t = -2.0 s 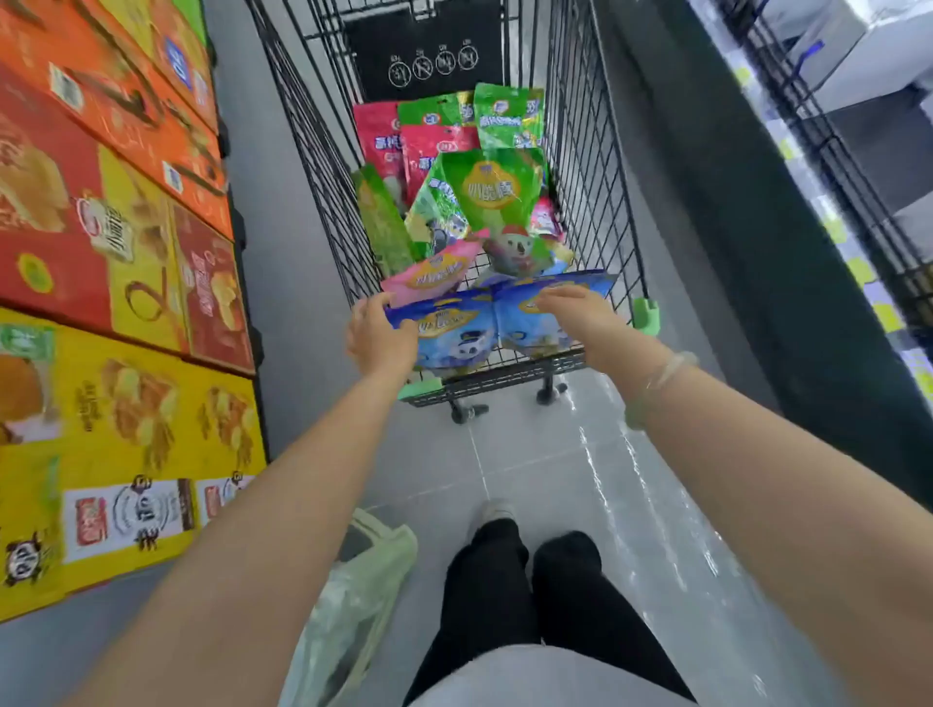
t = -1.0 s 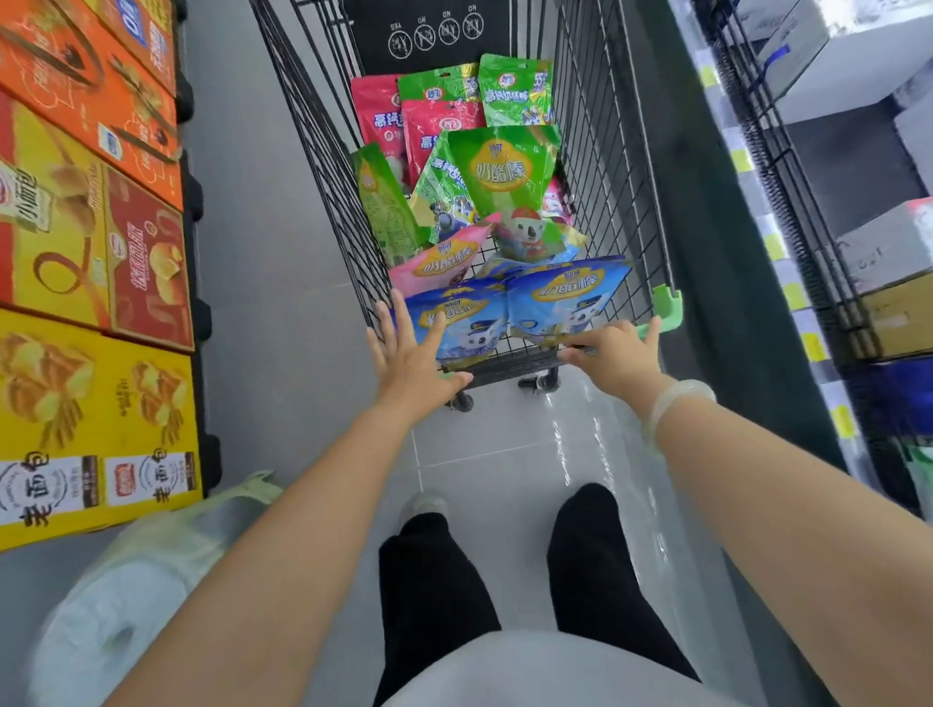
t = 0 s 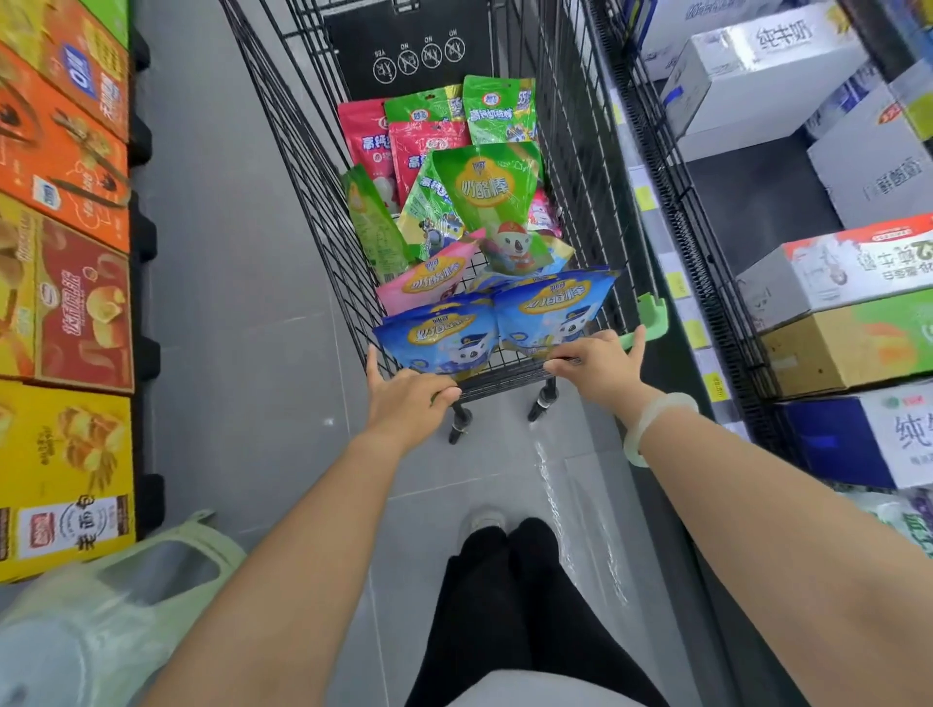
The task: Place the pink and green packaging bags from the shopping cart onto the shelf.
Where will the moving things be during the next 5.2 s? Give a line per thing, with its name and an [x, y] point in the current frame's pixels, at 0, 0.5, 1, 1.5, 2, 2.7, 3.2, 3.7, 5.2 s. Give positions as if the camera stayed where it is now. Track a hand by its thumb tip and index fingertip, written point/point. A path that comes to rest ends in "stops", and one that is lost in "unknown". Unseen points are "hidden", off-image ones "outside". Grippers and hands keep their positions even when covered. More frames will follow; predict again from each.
black wire shopping cart: [459, 204] [486, 189] [469, 165] stops
pink cheese stick bag: [424, 146] [424, 146] [424, 146] [476, 71] [472, 71] outside outside outside outside
green cheese stick bag with cartoon plane: [427, 214] [427, 214] [427, 214] [427, 214] [427, 214] [427, 214] [465, 169] [468, 74] outside
green cheese stick bag with cartoon plane: [500, 112] [500, 112] [500, 112] [541, 72] [538, 91] hidden hidden hidden [599, 97]
left hand: [450, 381]/[452, 396] [474, 343]/[479, 362] [482, 182]/[476, 190] [442, 115]/[434, 126] [431, 124]/[440, 128] [454, 74]/[458, 76] [445, 167]/[432, 169] [438, 115]/[436, 118] outside
right hand: [544, 355]/[544, 364] [568, 323]/[573, 327] [578, 144]/[580, 159] [552, 56]/[547, 71] [529, 100]/[528, 109] [536, 30]/[541, 26] [561, 44]/[566, 36] [558, 21]/[564, 15] outside

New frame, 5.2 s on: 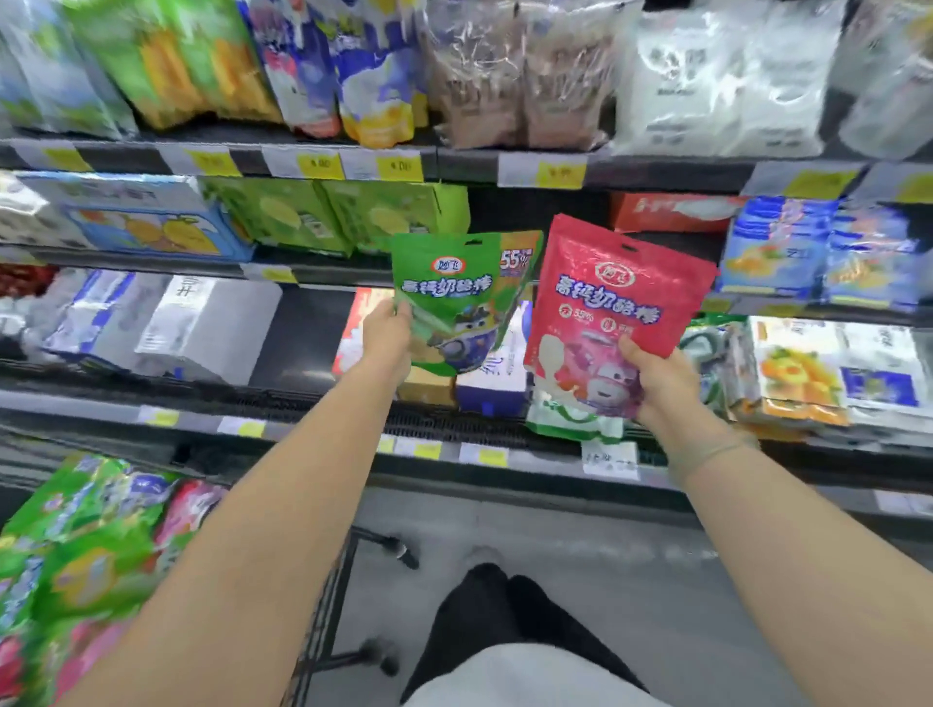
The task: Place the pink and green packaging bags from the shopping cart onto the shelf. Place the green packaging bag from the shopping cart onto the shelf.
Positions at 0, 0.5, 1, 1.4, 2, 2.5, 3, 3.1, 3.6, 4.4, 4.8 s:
pink cheese stick bag: [612, 318] [624, 312] [614, 299] [582, 290] [528, 226] [514, 225] [516, 218] [514, 220] [467, 237] hidden hidden
green cheese stick bag with cartoon plane: [462, 299] [515, 247] [514, 229] [574, 207] [574, 207] [574, 207] [574, 207] [574, 207] hidden hidden hidden
green koala snack bag: [28, 688] [28, 688] [28, 688] [28, 688] [28, 688] [28, 688] [28, 688] [28, 688] [28, 688] [50, 664] [97, 651]
left hand: [403, 309]/[415, 312] [478, 260]/[482, 256] [486, 220]/[481, 218] [525, 315]/[527, 316] [489, 236]/[492, 232] [492, 258]/[492, 251] [480, 263]/[481, 239] [473, 275]/[474, 247] [238, 418]/[226, 389] [8, 656]/[4, 655] [77, 674]/[84, 685]
right hand: [608, 339]/[619, 334] [627, 333]/[635, 331] [619, 325]/[629, 319] [590, 312]/[596, 305] [542, 267]/[561, 248] [528, 266]/[551, 243] [521, 253]/[548, 228] [513, 263]/[529, 241] [264, 376]/[258, 371] [24, 526]/[16, 521] [26, 535]/[16, 532]

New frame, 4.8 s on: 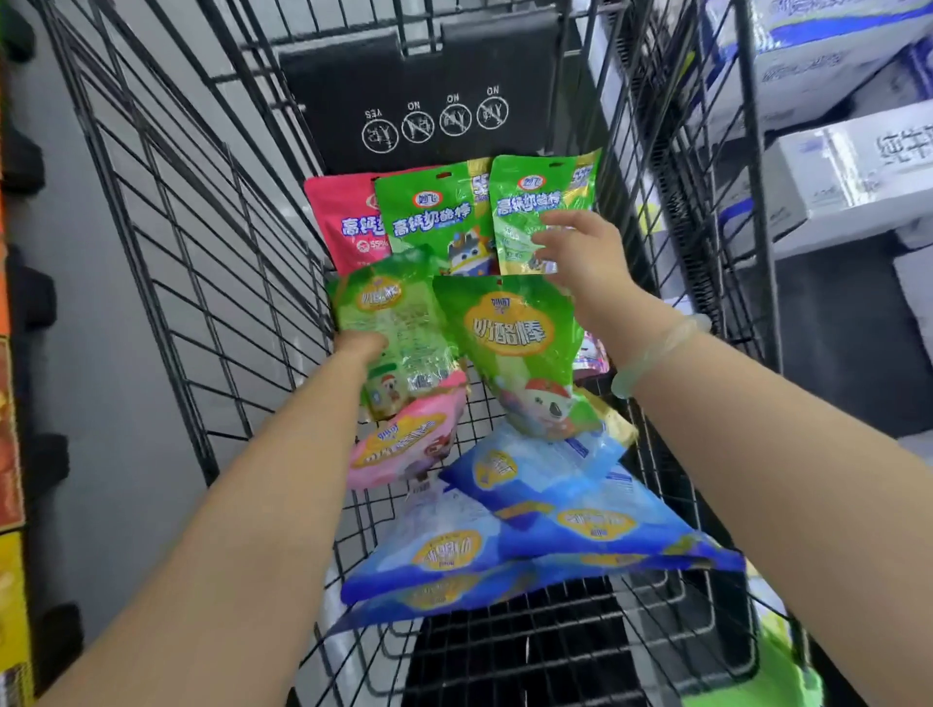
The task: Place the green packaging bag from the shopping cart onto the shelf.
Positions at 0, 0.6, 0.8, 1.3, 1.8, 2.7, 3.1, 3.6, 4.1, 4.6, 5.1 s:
green cheese stick bag with cartoon plane: [436, 222] [436, 222] [436, 222] [436, 222] [436, 222] [432, 219] [426, 217] [401, 205] [402, 115] outside outside
green cheese stick bag with cartoon plane: [536, 211] [536, 211] [536, 211] [536, 211] [536, 211] [540, 209] [515, 211] [473, 258] [638, 174] outside outside
green koala snack bag: [398, 328] [406, 299] [402, 255] [502, 225] [501, 279] [343, 316] stops
left hand: [384, 342]/[371, 343] [395, 312]/[387, 321] [391, 274]/[381, 278] [526, 318]/[525, 266] [444, 294]/[439, 291] [416, 266]/[388, 256] [433, 266]/[418, 262] [384, 277]/[382, 273] [351, 182]/[348, 221] outside outside
right hand: [543, 238]/[537, 218] [499, 267]/[489, 255] [463, 275]/[465, 263] [547, 216]/[507, 249] [554, 259]/[555, 268] [566, 225]/[579, 238] [517, 234]/[561, 239] [517, 249]/[511, 252] [764, 156]/[748, 152] outside outside

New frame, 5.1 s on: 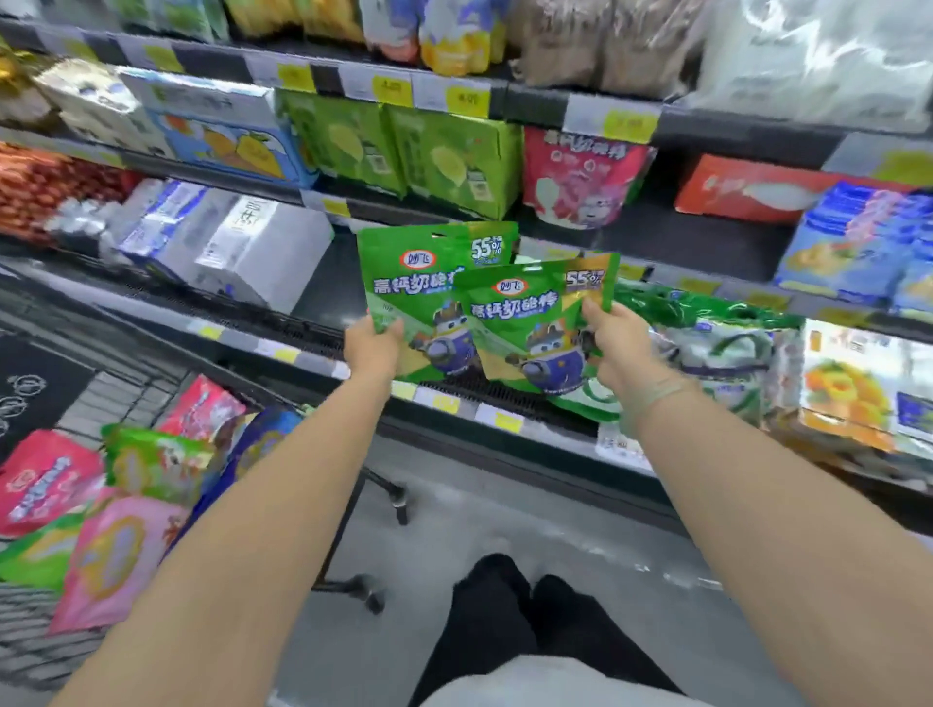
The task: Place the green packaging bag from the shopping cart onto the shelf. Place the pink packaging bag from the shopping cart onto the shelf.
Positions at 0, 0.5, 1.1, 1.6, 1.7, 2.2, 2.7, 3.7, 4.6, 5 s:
green cheese stick bag with cartoon plane: [426, 299] [557, 244] [580, 190] [584, 185] [582, 181] [559, 169] [587, 169] [642, 169] hidden hidden
green cheese stick bag with cartoon plane: [536, 324] [651, 321] [642, 311] [647, 286] [649, 278] [623, 242] [566, 204] [566, 184] [555, 187] [555, 187]
left hand: [398, 322]/[398, 325] [522, 259]/[509, 265] [544, 187]/[531, 191] [585, 238]/[601, 230] [576, 228]/[598, 224] [555, 244]/[569, 229] [516, 204]/[520, 207] [545, 241]/[554, 218] [276, 372]/[265, 343] [103, 482]/[97, 465]
right hand: [582, 302]/[573, 305] [697, 312]/[687, 312] [691, 303]/[682, 303] [697, 277]/[690, 275] [699, 269]/[691, 267] [664, 229]/[659, 232] [620, 198]/[630, 200] [586, 202]/[591, 205] [293, 302]/[285, 307] [101, 387]/[113, 395]

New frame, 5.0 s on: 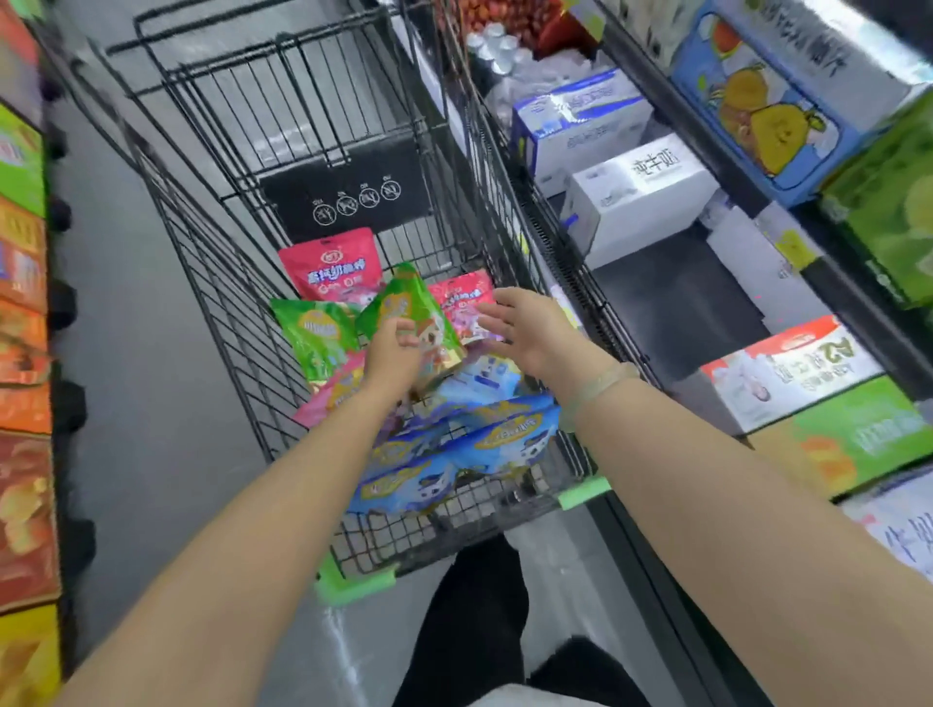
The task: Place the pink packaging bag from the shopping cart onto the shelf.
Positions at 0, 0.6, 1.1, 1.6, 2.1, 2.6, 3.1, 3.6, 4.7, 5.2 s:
pink cheese stick bag: [334, 268] [334, 268] [334, 268] [336, 270] [348, 275] [361, 260] [359, 246] [505, 191] outside outside
pink cheese stick bag: [464, 305] [464, 305] [465, 310] [438, 288] [460, 297] [463, 285] [473, 233] [703, 219] outside outside
left hand: [410, 352]/[413, 328] [360, 320]/[357, 307] [367, 320]/[355, 309] [317, 294]/[299, 286] [325, 287]/[320, 286] [335, 265]/[335, 263] [327, 249]/[330, 251] [455, 197]/[457, 203] outside outside
right hand: [494, 296]/[484, 299] [463, 286]/[464, 288] [466, 292]/[474, 297] [435, 287]/[439, 287] [449, 285]/[458, 294] [467, 273]/[471, 279] [483, 224]/[489, 240] [752, 251]/[732, 255] outside outside

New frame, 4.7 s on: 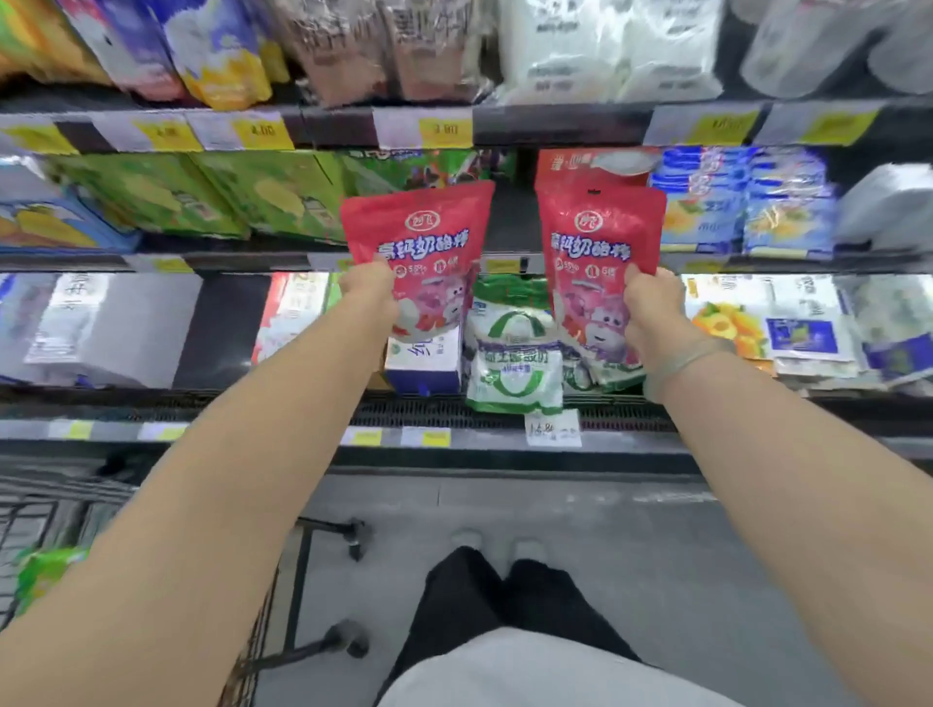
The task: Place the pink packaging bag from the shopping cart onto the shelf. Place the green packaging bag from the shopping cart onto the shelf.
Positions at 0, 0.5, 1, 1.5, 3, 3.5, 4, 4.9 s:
black wire shopping cart: [51, 547] [51, 547] [51, 547] [51, 547] [51, 547] [51, 547] outside outside
pink cheese stick bag: [421, 259] [413, 206] [422, 202] [411, 194] stops
pink cheese stick bag: [599, 270] [558, 222] [555, 227] [551, 222] [509, 208] stops
left hand: [385, 252]/[386, 263] [382, 190]/[389, 200] [463, 219]/[460, 228] [497, 257]/[498, 248] [418, 295]/[413, 278] [183, 590]/[163, 577] outside outside
right hand: [623, 267]/[618, 274] [598, 220]/[591, 215] [591, 229]/[583, 226] [593, 220]/[585, 218] [466, 281]/[456, 285] [162, 525]/[167, 539] [203, 703]/[177, 649] outside

